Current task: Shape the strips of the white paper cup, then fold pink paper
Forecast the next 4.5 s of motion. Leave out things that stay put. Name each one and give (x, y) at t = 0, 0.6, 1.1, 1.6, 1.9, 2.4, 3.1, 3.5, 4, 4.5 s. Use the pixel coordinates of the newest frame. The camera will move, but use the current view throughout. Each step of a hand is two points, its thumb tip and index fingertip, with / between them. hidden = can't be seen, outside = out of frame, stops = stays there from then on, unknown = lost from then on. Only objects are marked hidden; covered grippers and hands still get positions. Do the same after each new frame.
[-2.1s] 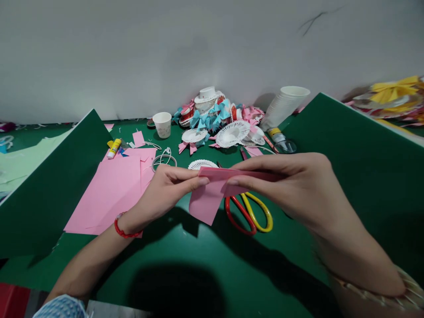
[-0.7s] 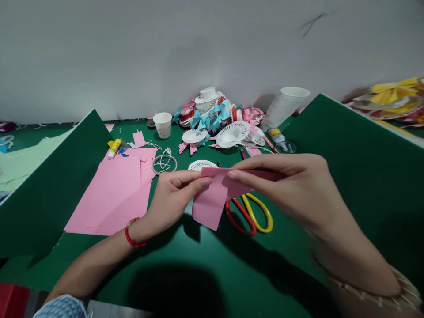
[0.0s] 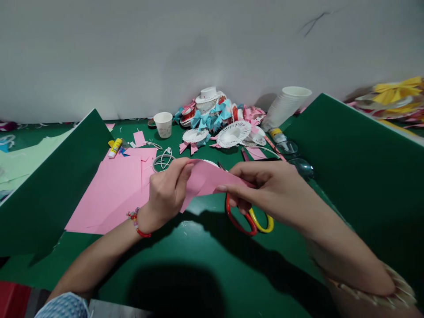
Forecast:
folded pink paper: (207, 180) (219, 183) (216, 185) (214, 183) (213, 181) (214, 185) (215, 189) (218, 188) (214, 183) (210, 177)
left hand: (189, 168)/(197, 163) (213, 180)/(189, 199) (210, 179)/(203, 191) (207, 177)/(205, 180) (198, 168)/(200, 171) (205, 179)/(214, 176) (211, 184)/(214, 188) (209, 184)/(211, 186) (208, 185)/(211, 188) (198, 181)/(198, 189)
right hand: (215, 183)/(231, 198) (226, 172)/(228, 176) (227, 169)/(228, 170) (226, 167)/(228, 171) (228, 168)/(231, 171) (222, 176)/(224, 183) (218, 183)/(220, 191) (220, 180)/(223, 189) (224, 181)/(224, 191) (241, 170)/(240, 180)

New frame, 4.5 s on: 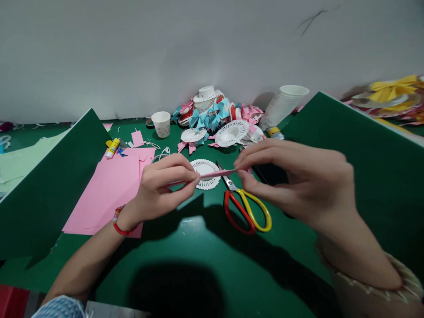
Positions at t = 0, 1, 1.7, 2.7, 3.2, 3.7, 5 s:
folded pink paper: (211, 176) (220, 180) (210, 192) (210, 181) (214, 192) (209, 200) (204, 198)
left hand: (198, 180)/(198, 188) (208, 177)/(196, 188) (206, 175)/(208, 180) (199, 175)/(202, 180) (211, 189)/(215, 192) (198, 184)/(199, 193) (181, 192)/(185, 191)
right hand: (242, 168)/(241, 178) (228, 168)/(222, 169) (216, 176)/(214, 182) (226, 178)/(227, 184) (231, 187)/(231, 190) (237, 203)/(241, 210) (230, 202)/(230, 209)

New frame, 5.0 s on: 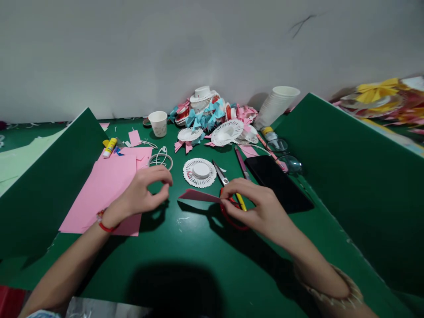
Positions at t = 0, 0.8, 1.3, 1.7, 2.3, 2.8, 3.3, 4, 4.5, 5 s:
folded pink paper: (199, 196) (197, 197) (204, 206) (204, 200) (202, 206) (184, 205) (204, 215) (188, 204) (190, 203) (193, 215)
red and yellow scissors: (234, 194) (234, 194) (234, 194) (234, 194) (230, 194) (202, 184) (136, 187) stops
pink craft knife: (241, 163) (241, 163) (241, 163) (241, 163) (241, 163) (241, 163) (241, 163) (241, 161) (241, 172) (227, 223)
left hand: (176, 190)/(180, 190) (195, 200)/(196, 199) (196, 196)/(200, 202) (192, 186)/(196, 186) (209, 238)/(212, 208) (226, 251)/(221, 212) (201, 216)/(205, 206) (181, 196)/(179, 186) (194, 212)/(198, 209) (193, 202)/(195, 202)
right hand: (223, 199)/(223, 206) (215, 199)/(227, 208) (217, 205)/(219, 210) (210, 198)/(212, 192) (233, 201)/(234, 191) (213, 192)/(207, 176) (164, 186)/(162, 186) (243, 177)/(241, 171) (251, 190)/(247, 178) (244, 230)/(236, 226)

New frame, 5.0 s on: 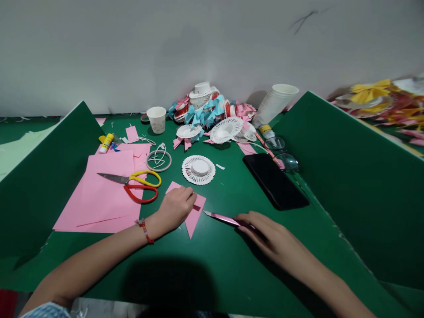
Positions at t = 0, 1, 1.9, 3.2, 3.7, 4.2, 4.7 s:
folded pink paper: (191, 212) (190, 204) (188, 203) (194, 207) (195, 209) (204, 219) (204, 222)
pink craft knife: (227, 220) (225, 209) (223, 209) (223, 208) (217, 204) (221, 208) (211, 200)
left hand: (192, 199)/(193, 199) (206, 223)/(202, 200) (210, 248)/(207, 206) (219, 262)/(213, 214) (224, 268)/(216, 217) (221, 276)/(219, 223) (221, 277)/(219, 223)
right hand: (242, 227)/(234, 222) (234, 217)/(230, 215) (231, 212)/(228, 215) (232, 212)/(228, 212) (226, 208)/(222, 209) (230, 211)/(226, 211) (219, 202)/(216, 203)

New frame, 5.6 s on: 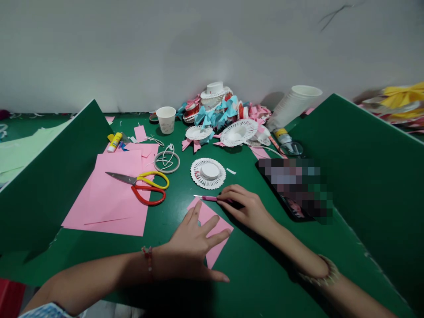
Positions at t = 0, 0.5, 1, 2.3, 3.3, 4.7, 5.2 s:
folded pink paper: (213, 229) (212, 227) (208, 224) (191, 216) (191, 220) (194, 188) (201, 185)
pink craft knife: (213, 199) (217, 184) (239, 170) (245, 178) stops
left hand: (228, 287)/(230, 230) (212, 232)/(210, 204) (208, 222)/(200, 202) (193, 194)/(189, 198) (194, 197)/(189, 204) (199, 199)/(188, 176) (211, 200)/(198, 170)
right hand: (220, 200)/(217, 202) (223, 186)/(219, 184) (237, 172)/(235, 172) (258, 186)/(254, 180) (316, 212)/(328, 205) (201, 191)/(204, 200) (211, 192)/(210, 198)

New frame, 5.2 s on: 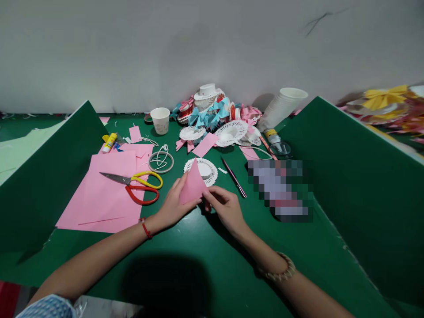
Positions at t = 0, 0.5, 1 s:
left hand: (203, 199)/(191, 170) (204, 205)/(198, 175) (190, 185)/(190, 181)
right hand: (202, 191)/(201, 197) (203, 197)/(206, 203) (215, 182)/(218, 190)

